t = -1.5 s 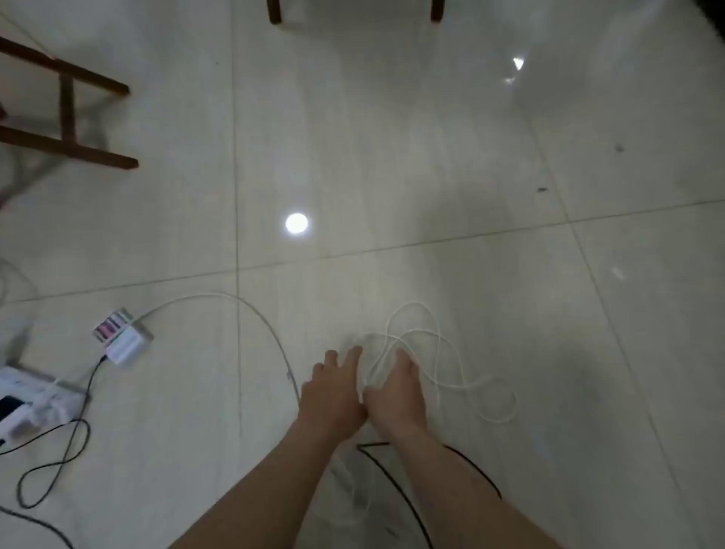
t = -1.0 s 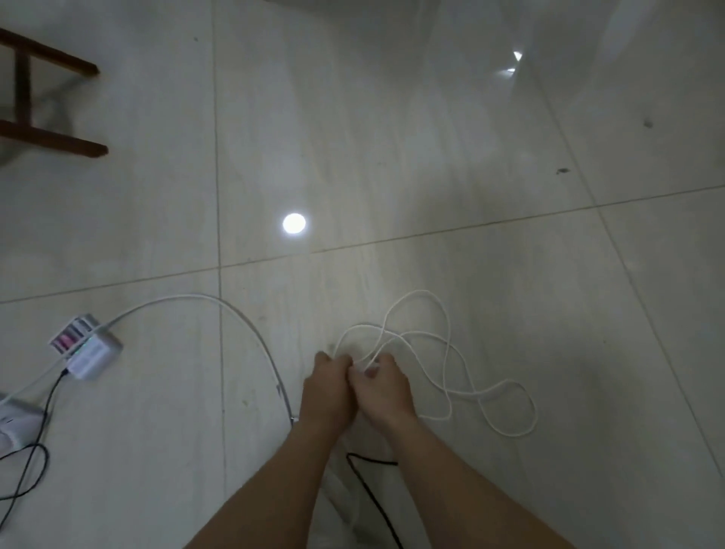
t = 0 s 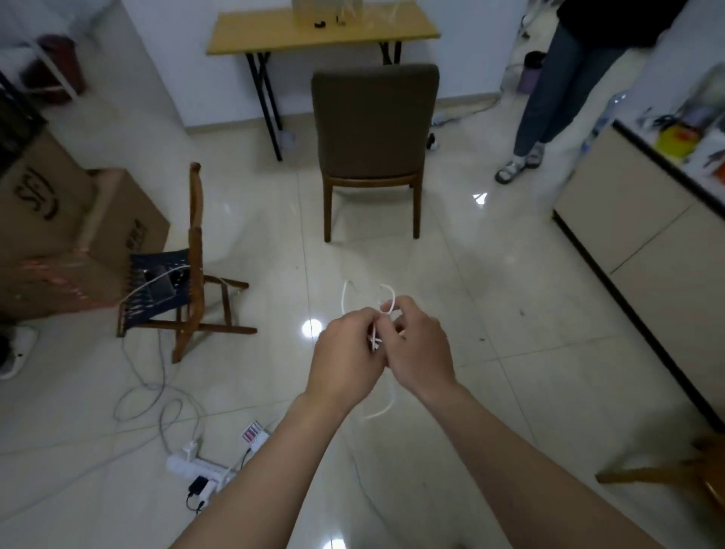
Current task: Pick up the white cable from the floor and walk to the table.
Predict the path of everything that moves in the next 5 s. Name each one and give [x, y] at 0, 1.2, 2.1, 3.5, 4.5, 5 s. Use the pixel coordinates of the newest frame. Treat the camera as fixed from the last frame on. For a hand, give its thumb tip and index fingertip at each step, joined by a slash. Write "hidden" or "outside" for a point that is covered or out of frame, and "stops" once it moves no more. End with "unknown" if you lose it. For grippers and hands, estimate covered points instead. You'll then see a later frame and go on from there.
white cable: [376, 334] [305, 32] outside outside outside outside
left hand: [384, 335]/[388, 336] [320, 19]/[315, 5] outside outside outside outside
right hand: [382, 314]/[383, 317] [304, 6]/[316, 39] outside outside outside outside

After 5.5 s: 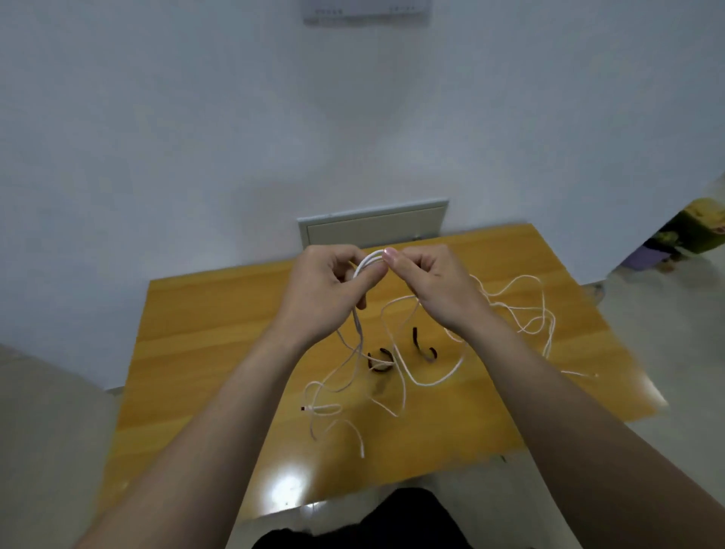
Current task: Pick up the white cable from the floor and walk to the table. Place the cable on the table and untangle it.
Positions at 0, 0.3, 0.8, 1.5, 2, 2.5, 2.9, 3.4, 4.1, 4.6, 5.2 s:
white cable: [365, 328] [422, 286] [407, 307] [440, 358] [456, 349] [427, 351] [453, 358] [460, 352] [496, 341] [514, 338] [517, 319]
left hand: [386, 261]/[377, 281] [439, 240]/[431, 257] [411, 288]/[412, 296] [396, 344]/[391, 355] [410, 337]/[408, 346] [397, 326]/[397, 338] [449, 369]/[439, 374] [410, 335]/[398, 361] [426, 316]/[434, 334] [480, 322]/[429, 282] [490, 279]/[494, 301]
right hand: [387, 246]/[389, 286] [434, 233]/[452, 252] [419, 280]/[427, 296] [476, 350]/[475, 354] [473, 366]/[492, 346] [443, 363]/[440, 377] [469, 351]/[464, 367] [493, 345]/[481, 357] [572, 296]/[559, 299] [595, 275]/[606, 296] [551, 318]/[538, 318]

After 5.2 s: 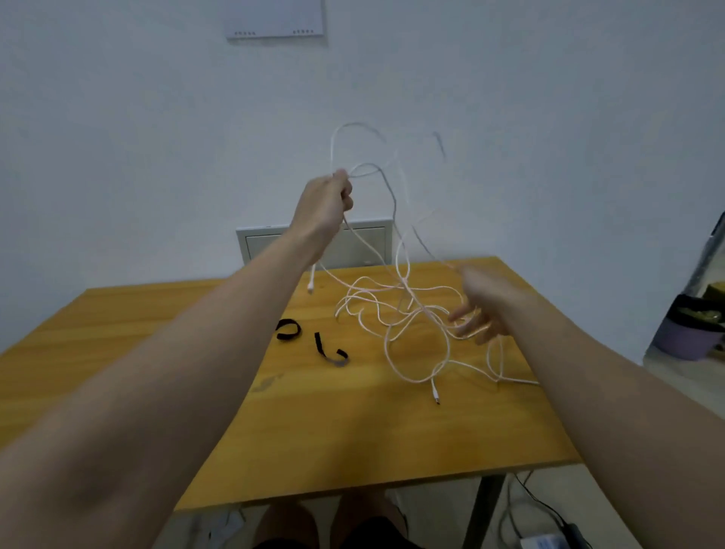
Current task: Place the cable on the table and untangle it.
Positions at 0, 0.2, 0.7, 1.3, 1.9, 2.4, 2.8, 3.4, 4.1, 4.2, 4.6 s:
white cable: [391, 238] [409, 237] [391, 265] [383, 214] [438, 144] [460, 250] [457, 306] [428, 308] [441, 341] [451, 345] [426, 362]
white cable: [436, 317] [436, 317] [429, 314] [408, 280] stops
left hand: [342, 176]/[343, 194] [344, 165]/[348, 183] [352, 237]/[358, 257] [335, 200]/[349, 211] [337, 98]/[352, 109] [428, 191]/[409, 208] [393, 247]/[395, 252] [350, 227]/[366, 234] [366, 279]/[373, 293] [352, 288]/[357, 287] [302, 318]/[295, 300]
right hand: [458, 264]/[459, 285] [459, 324]/[479, 345] [425, 316]/[445, 323] [421, 257]/[433, 264] [514, 158]/[519, 169] [510, 256]/[534, 247] [434, 266]/[438, 264] [378, 277]/[407, 252] [374, 284]/[381, 292] [371, 292]/[377, 311] [380, 353]/[381, 355]

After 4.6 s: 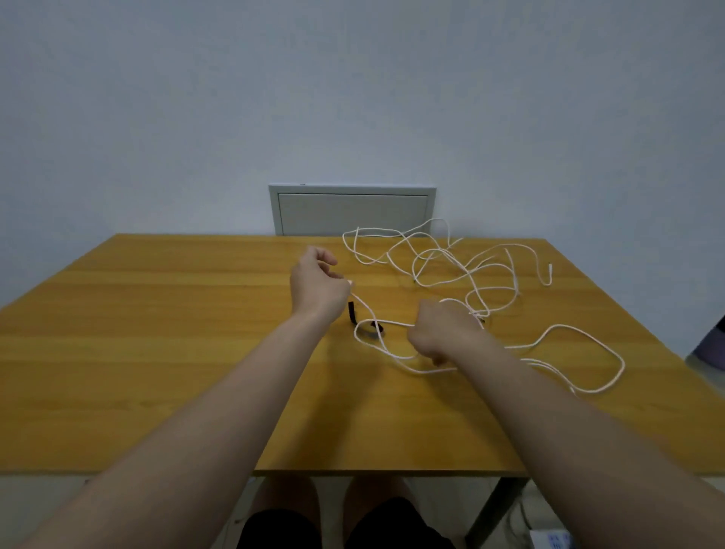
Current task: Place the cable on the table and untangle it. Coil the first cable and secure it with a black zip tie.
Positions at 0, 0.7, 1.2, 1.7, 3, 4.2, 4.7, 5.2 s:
white cable: [476, 345] [486, 347] [439, 330] [425, 327] [403, 306] [390, 301] [384, 301] [382, 301]
left hand: [340, 284]/[335, 263] [352, 272]/[330, 281] [358, 296]/[353, 299] [347, 283]/[344, 296] [363, 301]/[367, 280] [328, 271]/[342, 264] [314, 261]/[333, 274] [317, 265]/[325, 282]
right hand: [423, 330]/[423, 332] [381, 290]/[391, 293] [321, 271]/[326, 249] [353, 279]/[348, 270] [365, 269]/[370, 264] [341, 278]/[328, 291] [345, 279]/[331, 286] [350, 276]/[337, 280]

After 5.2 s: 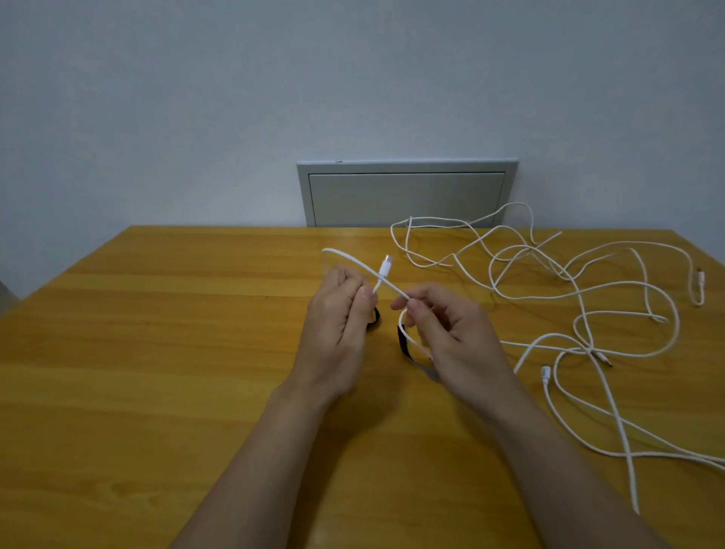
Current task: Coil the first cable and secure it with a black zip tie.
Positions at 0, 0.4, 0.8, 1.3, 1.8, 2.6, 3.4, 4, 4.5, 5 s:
white cable: [464, 345] [453, 350] [452, 348] [438, 346] [423, 333] [423, 337] [430, 343] [402, 348] [373, 333] [368, 329]
left hand: [361, 285]/[373, 310] [353, 288]/[369, 305] [346, 271]/[364, 290] [320, 279]/[352, 276] [303, 285]/[302, 298] [318, 271]/[306, 298] [382, 287]/[414, 287] [338, 294]/[315, 246] [334, 303]/[334, 251] [325, 268]/[366, 259]
right hand: [412, 302]/[391, 309] [413, 300]/[390, 302] [415, 300]/[407, 326] [404, 309]/[399, 335] [379, 343]/[409, 375] [434, 321]/[428, 344] [414, 297]/[388, 288] [385, 368]/[357, 358] [370, 336]/[382, 376] [347, 366]/[362, 387]

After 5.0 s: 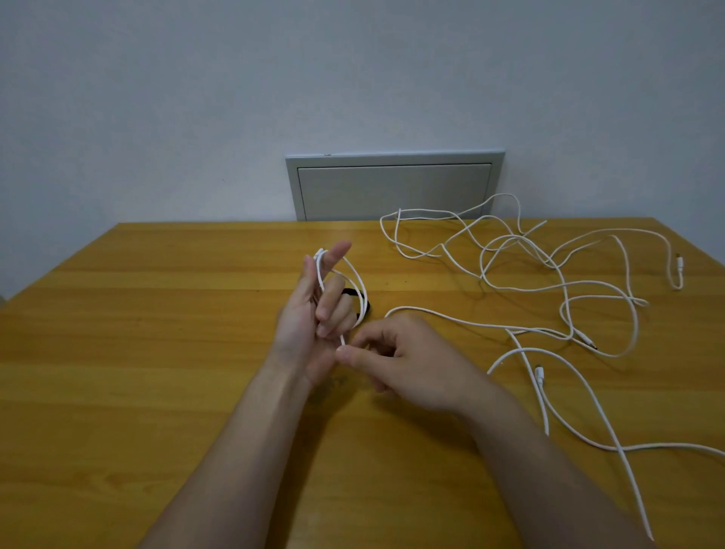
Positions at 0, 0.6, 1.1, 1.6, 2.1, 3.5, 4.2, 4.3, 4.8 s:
white cable: [357, 317] [342, 314] [348, 309] [363, 308] [354, 303] [383, 300] [351, 291] [349, 289] [342, 286]
left hand: [314, 258]/[355, 249] [308, 271]/[302, 289] [313, 264]/[314, 284] [324, 258]/[349, 273] [310, 256]/[346, 244] [369, 284]/[392, 308] [374, 285]/[382, 262] [360, 293]/[375, 259] [334, 274]/[355, 253]
right hand: [336, 353]/[352, 374] [352, 364]/[346, 372] [364, 336]/[395, 356] [433, 282]/[407, 293] [415, 289]/[419, 323] [423, 271]/[402, 261] [359, 324]/[348, 339] [350, 327]/[352, 353] [370, 311]/[419, 338]

